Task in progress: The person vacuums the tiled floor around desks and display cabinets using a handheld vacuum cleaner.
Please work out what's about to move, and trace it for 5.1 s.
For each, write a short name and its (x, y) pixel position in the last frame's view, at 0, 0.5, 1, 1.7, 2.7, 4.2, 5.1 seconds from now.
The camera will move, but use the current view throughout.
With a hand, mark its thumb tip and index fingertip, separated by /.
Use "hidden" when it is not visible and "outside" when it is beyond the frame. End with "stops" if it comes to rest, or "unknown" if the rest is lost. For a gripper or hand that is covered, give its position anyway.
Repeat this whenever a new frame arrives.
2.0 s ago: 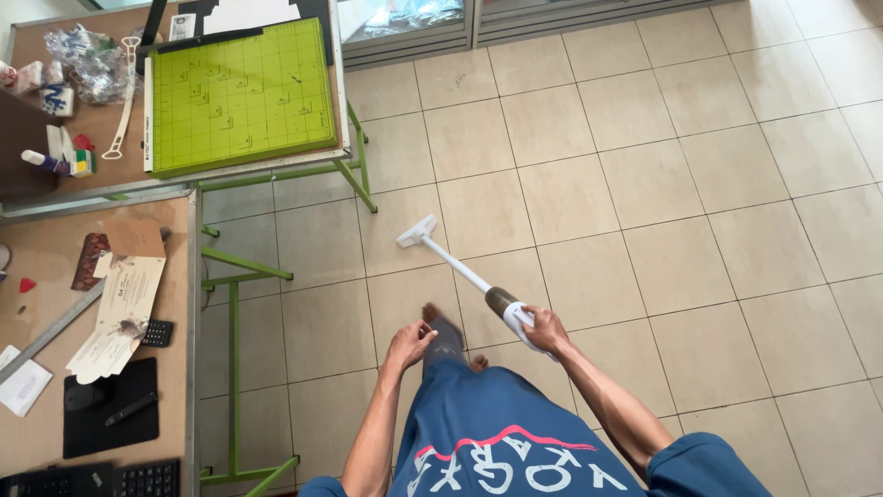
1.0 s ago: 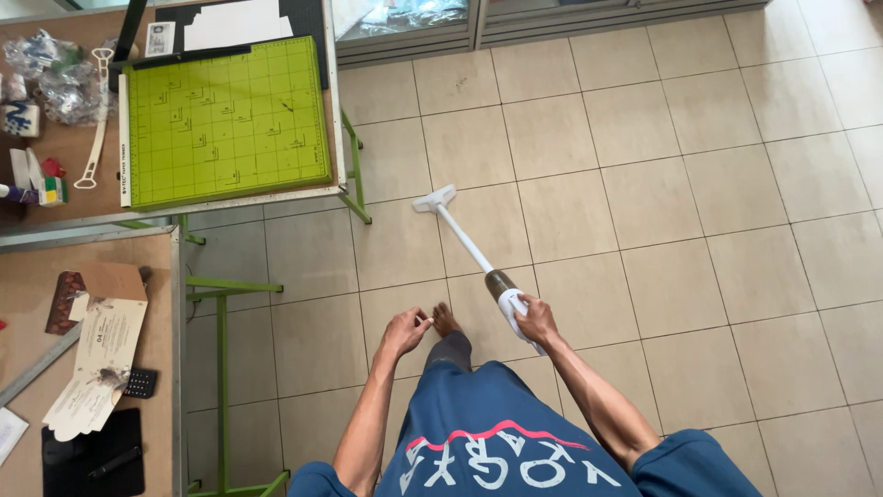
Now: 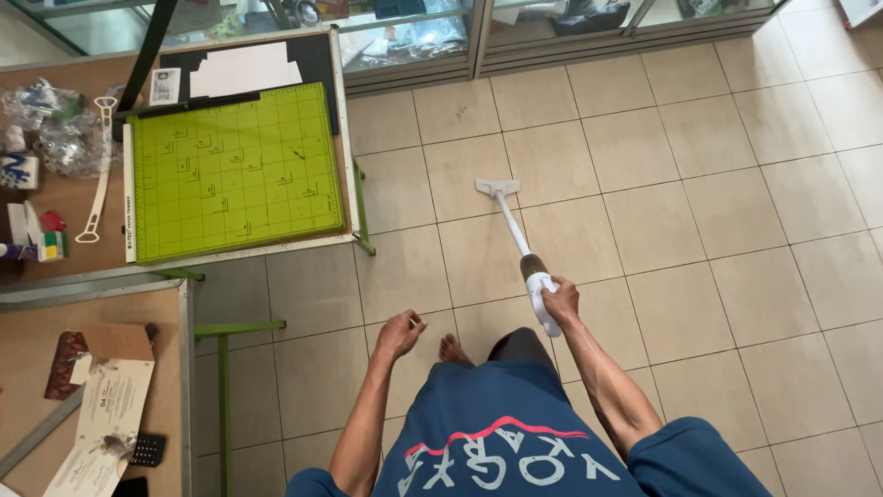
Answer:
white stick vacuum cleaner: (526, 253) (499, 246) (465, 252) (525, 193) (499, 205) (466, 177) (519, 173)
left hand: (425, 323)/(417, 323) (433, 315)/(425, 319) (441, 306)/(433, 309) (462, 281)/(453, 284) (483, 262)/(476, 268) (460, 232)/(451, 238) (465, 220)/(457, 224)
right hand: (541, 284)/(550, 272) (522, 282)/(526, 267) (504, 284)/(500, 270) (546, 225)/(550, 213) (536, 230)/(531, 218) (503, 192)/(497, 181) (554, 197)/(553, 186)

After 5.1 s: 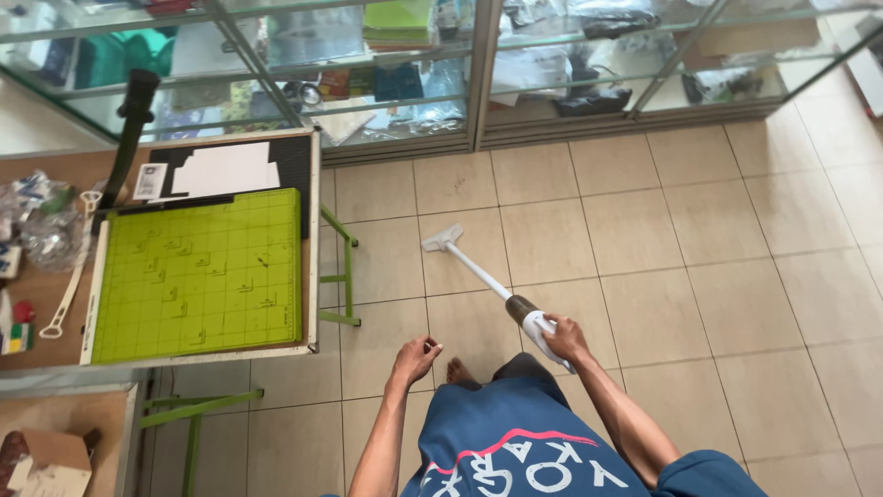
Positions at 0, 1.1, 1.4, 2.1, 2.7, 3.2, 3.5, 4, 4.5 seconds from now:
white stick vacuum cleaner: (505, 294) (607, 262) (617, 246) (641, 229) (660, 237) (647, 199) (643, 173) (635, 145) (667, 158)
left hand: (442, 346)/(435, 346) (496, 325)/(488, 325) (521, 319)/(511, 319) (566, 279)/(555, 281) (588, 274)/(578, 279) (588, 243)/(576, 246) (586, 218)/(575, 222) (583, 191)/(571, 196) (600, 191)/(588, 193)
right hand: (541, 328)/(541, 311) (625, 296)/(632, 284) (633, 277)/(640, 266) (665, 257)/(668, 245) (688, 273)/(689, 260) (672, 228)/(673, 218) (662, 192)/(666, 188) (653, 166)/(656, 161) (694, 186)/(694, 178)

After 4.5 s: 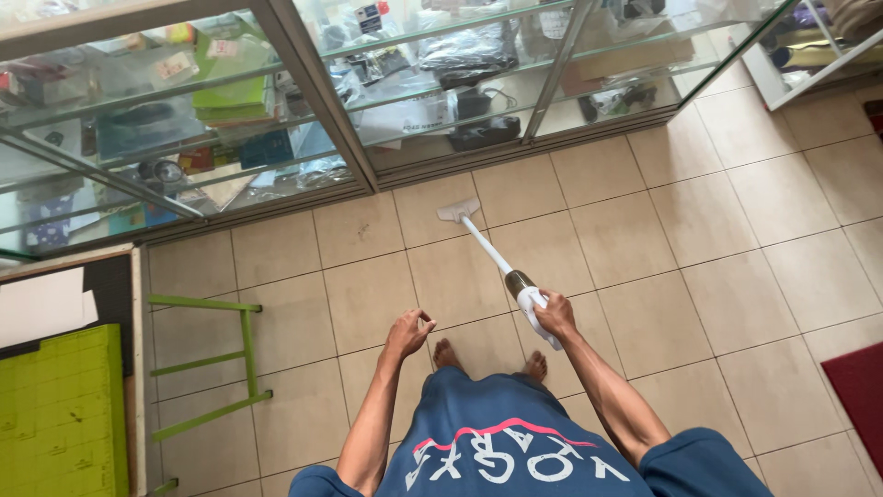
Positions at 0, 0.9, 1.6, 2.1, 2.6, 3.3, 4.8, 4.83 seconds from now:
white stick vacuum cleaner: (506, 269) (585, 272) (535, 294) (589, 273) (655, 257) (618, 258) (689, 189) (692, 187)
left hand: (435, 321)/(428, 320) (490, 324)/(482, 323) (508, 322)/(499, 324) (524, 325)/(513, 329) (529, 324)/(522, 329) (543, 321)/(532, 325) (573, 241)/(563, 244) (573, 239)/(563, 242)
right hand: (532, 301)/(537, 286) (600, 307)/(609, 294) (584, 329)/(575, 311) (624, 307)/(620, 289) (674, 289)/(680, 278) (645, 288)/(650, 275) (709, 218)/(717, 207) (710, 216)/(718, 206)

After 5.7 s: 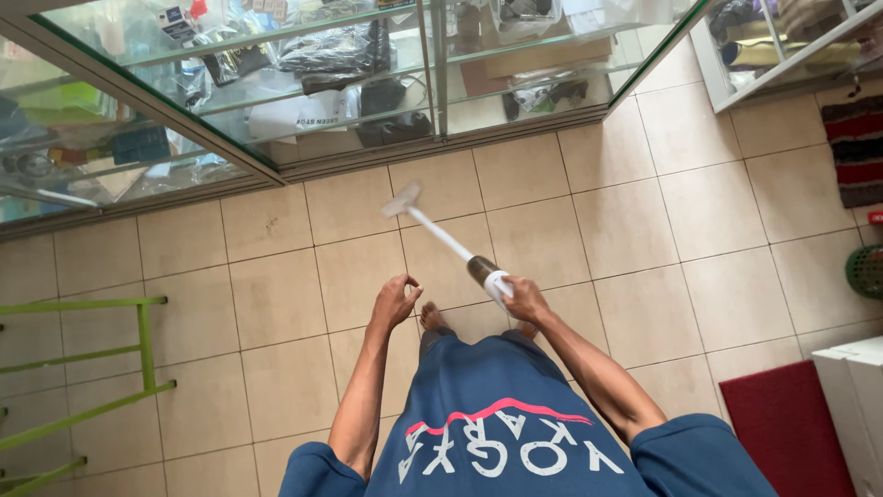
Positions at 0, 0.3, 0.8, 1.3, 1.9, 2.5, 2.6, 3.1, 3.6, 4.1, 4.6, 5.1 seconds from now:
white stick vacuum cleaner: (468, 257) (460, 270) (502, 228) (582, 218) (652, 211) (638, 236) (617, 246) (523, 281) (449, 325) (439, 340) (493, 321) (580, 308)
left hand: (420, 288)/(415, 286) (439, 308)/(433, 305) (452, 313)/(444, 310) (478, 306)/(470, 304) (495, 313)/(487, 313) (484, 316)/(476, 314) (473, 321)/(466, 318) (435, 349)/(428, 346) (403, 387)/(397, 384) (405, 394)/(400, 391) (430, 386)/(426, 382) (461, 386)/(452, 398)
right hand: (505, 292)/(503, 273) (505, 298)/(498, 280) (531, 261)/(531, 243) (612, 251)/(615, 236) (671, 239)/(681, 228) (651, 267)/(665, 257) (631, 278)/(644, 267) (547, 314)/(553, 298) (485, 360)/(485, 338) (486, 376)/(480, 353) (528, 363)/(527, 341) (604, 348)/(611, 330)

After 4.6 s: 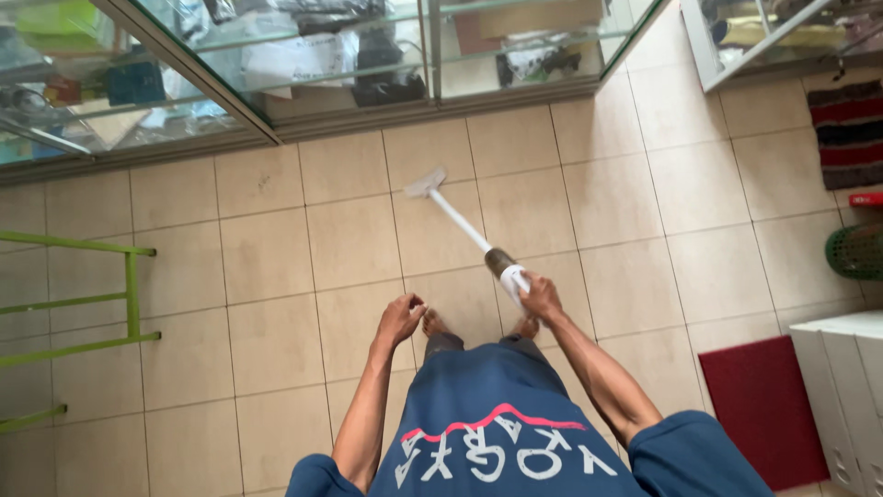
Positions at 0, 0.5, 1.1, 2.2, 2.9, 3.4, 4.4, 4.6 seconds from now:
white stick vacuum cleaner: (487, 248) (570, 239) (601, 243) (498, 279) (451, 293) (435, 303) (379, 362) (362, 376)
left hand: (424, 305)/(420, 303) (454, 306)/(445, 318) (493, 301)/(482, 306) (457, 330)/(450, 331) (457, 318)/(440, 311) (447, 333)/(431, 323) (388, 412)/(369, 395) (374, 423)/(360, 412)
right hand: (518, 287)/(518, 270) (591, 276)/(598, 262) (614, 281)/(627, 270) (526, 318)/(527, 295) (466, 337)/(459, 321) (481, 335)/(472, 324) (496, 320)/(486, 309) (491, 326)/(482, 315)

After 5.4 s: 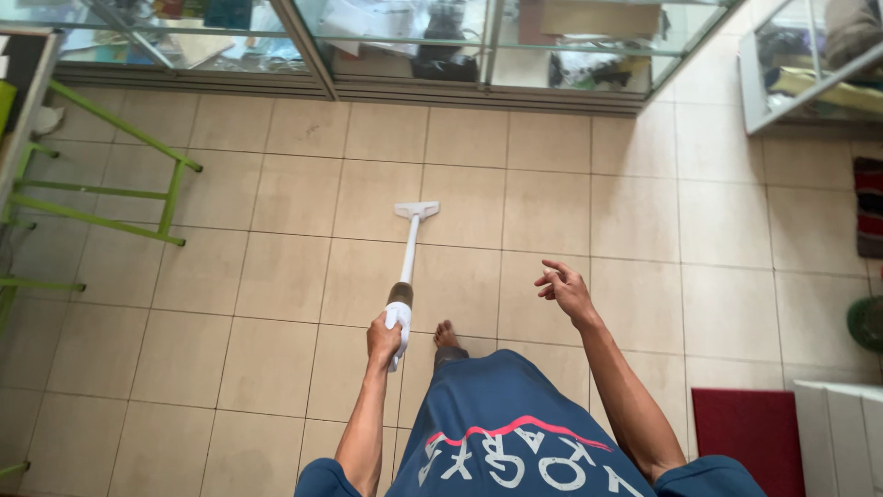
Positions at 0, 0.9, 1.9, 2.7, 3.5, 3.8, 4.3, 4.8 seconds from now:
white stick vacuum cleaner: (406, 280) (526, 296) (457, 343) (342, 390) (364, 394) (401, 388) (442, 400) (402, 389)
left hand: (400, 321)/(393, 312) (500, 330)/(498, 312) (434, 387)/(427, 369) (347, 436)/(331, 426) (358, 444)/(346, 426) (385, 439)/(380, 418) (406, 441)/(407, 417) (376, 436)/(373, 416)
right hand: (549, 271)/(543, 262) (645, 329)/(639, 318) (570, 351)/(565, 338) (507, 369)/(504, 357) (495, 388)/(492, 374) (514, 399)/(511, 385) (528, 412)/(526, 397) (508, 400)/(510, 384)

